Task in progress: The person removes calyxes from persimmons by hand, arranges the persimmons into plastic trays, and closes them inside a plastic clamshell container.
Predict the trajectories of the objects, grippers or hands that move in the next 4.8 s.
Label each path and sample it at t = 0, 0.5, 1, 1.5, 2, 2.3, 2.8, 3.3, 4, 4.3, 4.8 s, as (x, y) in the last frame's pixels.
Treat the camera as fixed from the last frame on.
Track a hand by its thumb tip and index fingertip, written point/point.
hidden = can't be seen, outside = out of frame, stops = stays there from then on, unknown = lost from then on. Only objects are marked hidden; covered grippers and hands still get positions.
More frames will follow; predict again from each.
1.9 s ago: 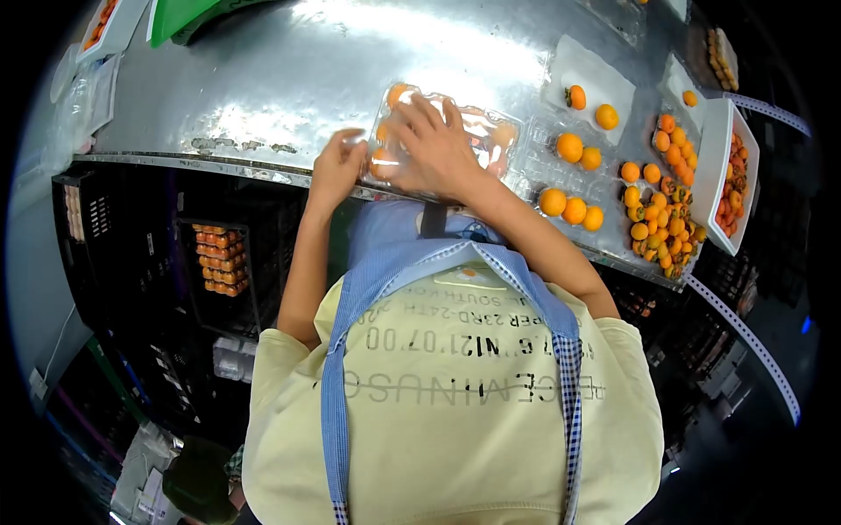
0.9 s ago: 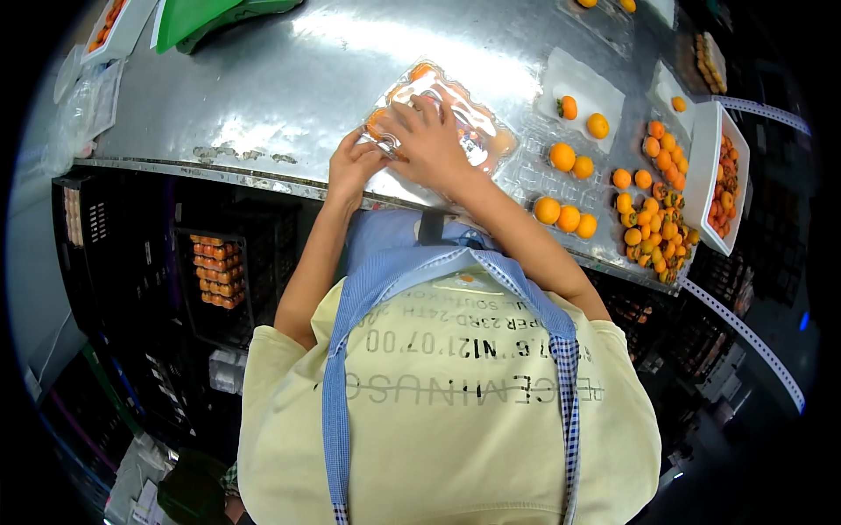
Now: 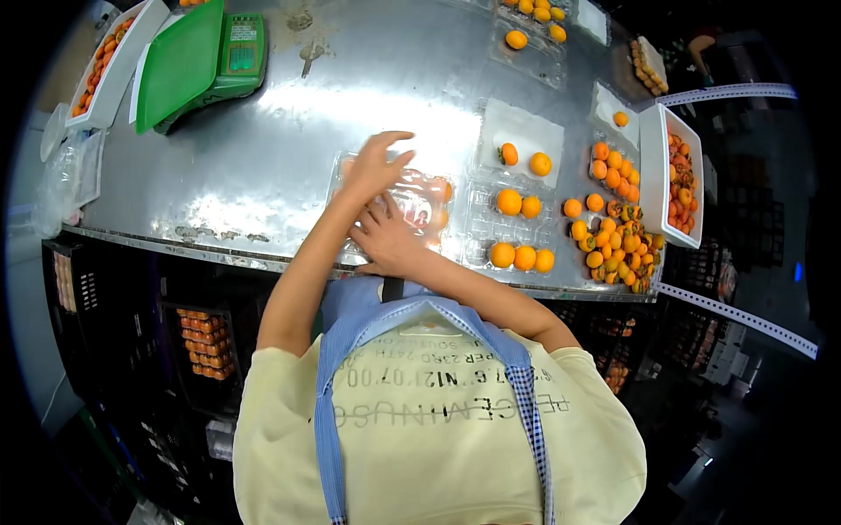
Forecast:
clear plastic clamshell container: (392, 207) (386, 200) (391, 194) (392, 189) (383, 189) (388, 189) (389, 190) (396, 192) (395, 200) (397, 191) (398, 189)
left hand: (411, 154)/(410, 136) (322, 228)/(311, 207) (322, 222)/(310, 202) (317, 215)/(314, 201) (311, 211)/(314, 199) (317, 204)/(320, 196) (316, 201)/(318, 193) (318, 208)/(319, 200) (336, 218)/(330, 201) (335, 218)/(328, 199) (337, 228)/(328, 212)
right hand: (363, 264)/(348, 225) (329, 228)/(315, 202) (321, 222)/(312, 200) (320, 215)/(317, 200) (308, 215)/(312, 201) (308, 217)/(314, 205) (311, 225)/(313, 208) (304, 227)/(308, 216) (364, 160)/(359, 141) (397, 127)/(388, 105) (411, 97)/(415, 91)

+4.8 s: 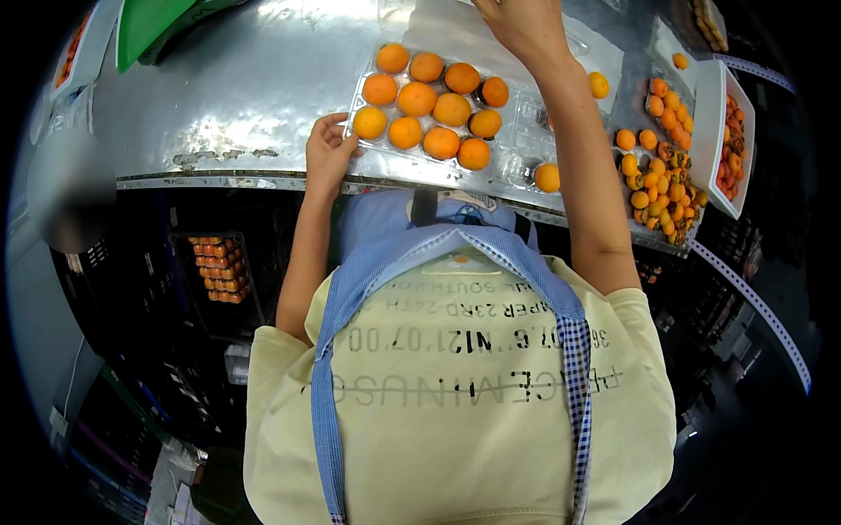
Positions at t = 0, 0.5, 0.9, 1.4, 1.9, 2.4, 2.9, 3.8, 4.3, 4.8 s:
yellowish oval persimmon: (485, 123) (485, 123) (485, 123) (485, 123) (485, 123) (485, 123) (494, 110) (470, 35) stops
yellow-orange persimmon with green calyx: (451, 109) (451, 109) (451, 109) (451, 109) (451, 109) (451, 109) (451, 109) (453, 113) (461, 115) (503, 132)
left hand: (358, 136)/(348, 117) (361, 155)/(352, 133) (425, 91)/(436, 72) (432, 44)/(435, 23) (428, 39)/(429, 24) (427, 39)/(427, 25) (424, 41)/(426, 25) (428, 122)/(427, 86) (422, 128)/(430, 95) (431, 111)/(428, 82)
right hand: outside outside outside (568, 48)/(566, 35) (554, 101)/(552, 92) (529, 132)/(536, 116) (502, 124)/(512, 102) (456, 125)/(460, 95) (464, 123)/(469, 97) (531, 109)/(487, 110)

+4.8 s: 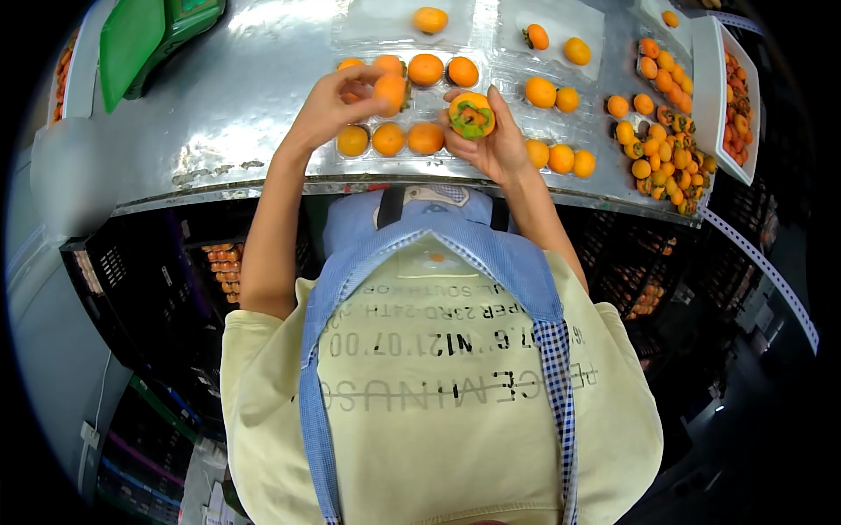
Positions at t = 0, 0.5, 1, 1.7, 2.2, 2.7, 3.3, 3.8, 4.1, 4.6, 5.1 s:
yellow-orange persimmon with green calyx: (470, 114) (459, 117) (466, 124) (608, 130) (596, 107) (593, 109) (517, 153) (510, 155) (508, 155) (504, 156) (499, 156)
orange persimmon with green calyx: (389, 92) (384, 104) (391, 113) (436, 122) (444, 124) (448, 126) (488, 172) (481, 175) (480, 175) (476, 175) (472, 175)
small yellow-orange persimmon: (566, 100) (566, 100) (566, 100) (566, 100) (566, 100) (566, 100) (566, 100) (569, 101) (576, 101) (593, 109) (589, 107)
left hand: (386, 106)/(386, 76) (350, 77)/(405, 79) (372, 90)/(418, 100) (418, 107)/(459, 107) (436, 106)/(465, 109) (438, 106)/(470, 109) (520, 132)/(520, 155) (512, 138)/(513, 161) (510, 137)/(511, 160) unknown
right hand: (492, 87)/(445, 96) (478, 88)/(435, 102) (491, 96)/(442, 112) (599, 133)/(616, 117) (591, 118)/(607, 95) (594, 122)/(606, 99) (544, 138)/(555, 104) (566, 115)/(572, 87) (574, 114)/(581, 90) (589, 118)/(604, 103) (584, 113)/(591, 101)

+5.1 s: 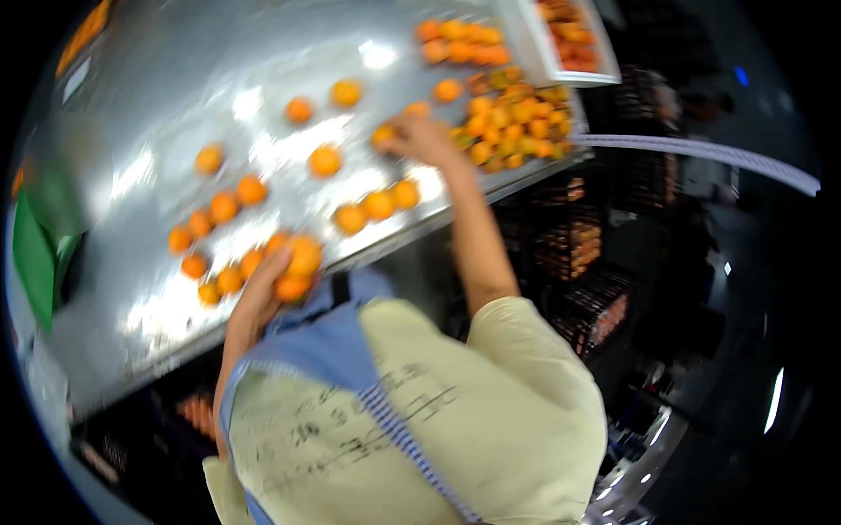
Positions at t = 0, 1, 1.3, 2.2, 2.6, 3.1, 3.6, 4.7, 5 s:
yellow-orange persimmon with green calyx: (302, 256) (336, 194) (370, 168) (360, 146) stops
orange persimmon with green calyx: (293, 283) (284, 259) (282, 254) (288, 248) (279, 247) (279, 244) (294, 237) (364, 181) (363, 181)
left hand: (284, 245)/(308, 244) (268, 237)/(299, 235) (264, 240)/(295, 225) (265, 234)/(299, 225) (306, 261)/(269, 214) (292, 265)/(266, 226) (296, 263)/(275, 232) (284, 267)/(281, 251) (284, 267)/(282, 251)
right hand: (382, 147)/(388, 128) (341, 199)/(321, 179) (387, 159)/(363, 150) (368, 159)/(355, 131) (321, 218)/(313, 187) (281, 266)/(283, 216) (306, 252)/(297, 208) (374, 190)/(367, 165) (372, 192)/(365, 166)

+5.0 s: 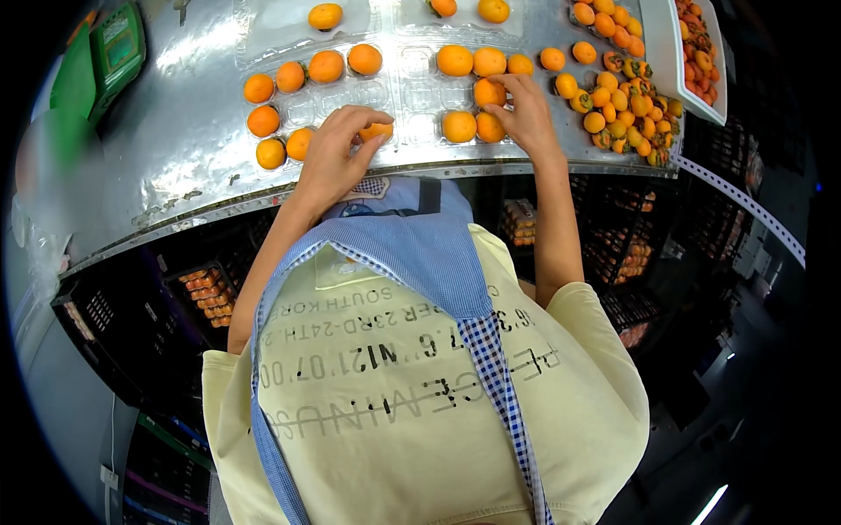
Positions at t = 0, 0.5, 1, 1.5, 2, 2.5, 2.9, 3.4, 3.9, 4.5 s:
orange persimmon with green calyx: (376, 130) (376, 130) (373, 128) (374, 123) (362, 127) (353, 120) (344, 132) (354, 134) (349, 131) (344, 135)
left hand: (383, 139)/(388, 122) (265, 127)/(262, 113) (269, 146)/(263, 132) (368, 156)/(349, 104) (350, 135)/(344, 105) (359, 146)/(339, 96) (346, 146)/(349, 104) (331, 131)/(355, 115) (345, 138)/(354, 106) (348, 152)/(357, 113)
right hand: (490, 107)/(493, 80) (481, 84)/(488, 58) (378, 145)/(369, 107) (402, 110)/(359, 116) (385, 119)/(350, 127) (383, 112)/(353, 130) (352, 126)/(356, 115) (354, 129)/(357, 122) (361, 135)/(361, 122) (352, 145)/(355, 135)

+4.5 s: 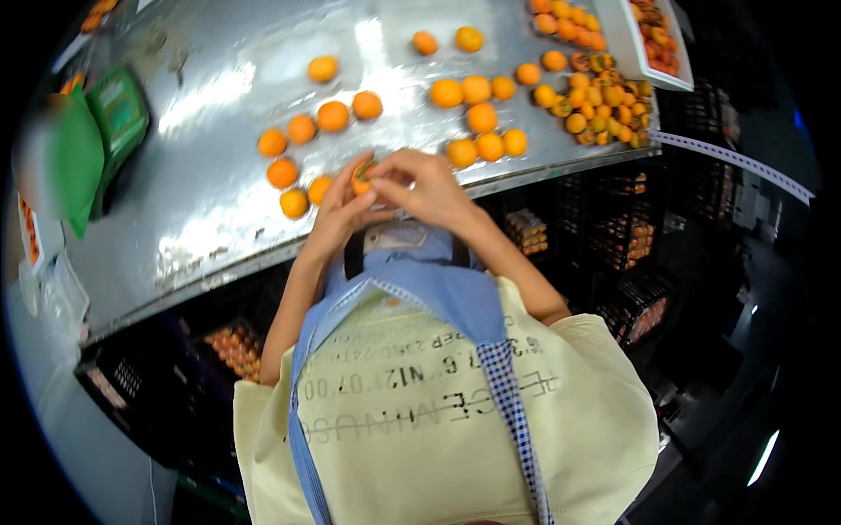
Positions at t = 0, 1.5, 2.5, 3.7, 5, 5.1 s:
orange persimmon with green calyx: (367, 177) (587, 5) hidden hidden hidden hidden
deep orange persimmon: (356, 180) (356, 180) (356, 180) (368, 169) stops
left hand: (374, 192)/(372, 155) (475, 120)/(473, 114) (308, 203)/(304, 196) (335, 175)/(360, 169) (377, 198)/(349, 153) (376, 196)/(350, 152)
right hand: (379, 185)/(379, 175) (579, 3)/(589, 3) (394, 170)/(381, 148) (365, 202)/(349, 157) (378, 176)/(363, 150) (378, 177)/(363, 152)

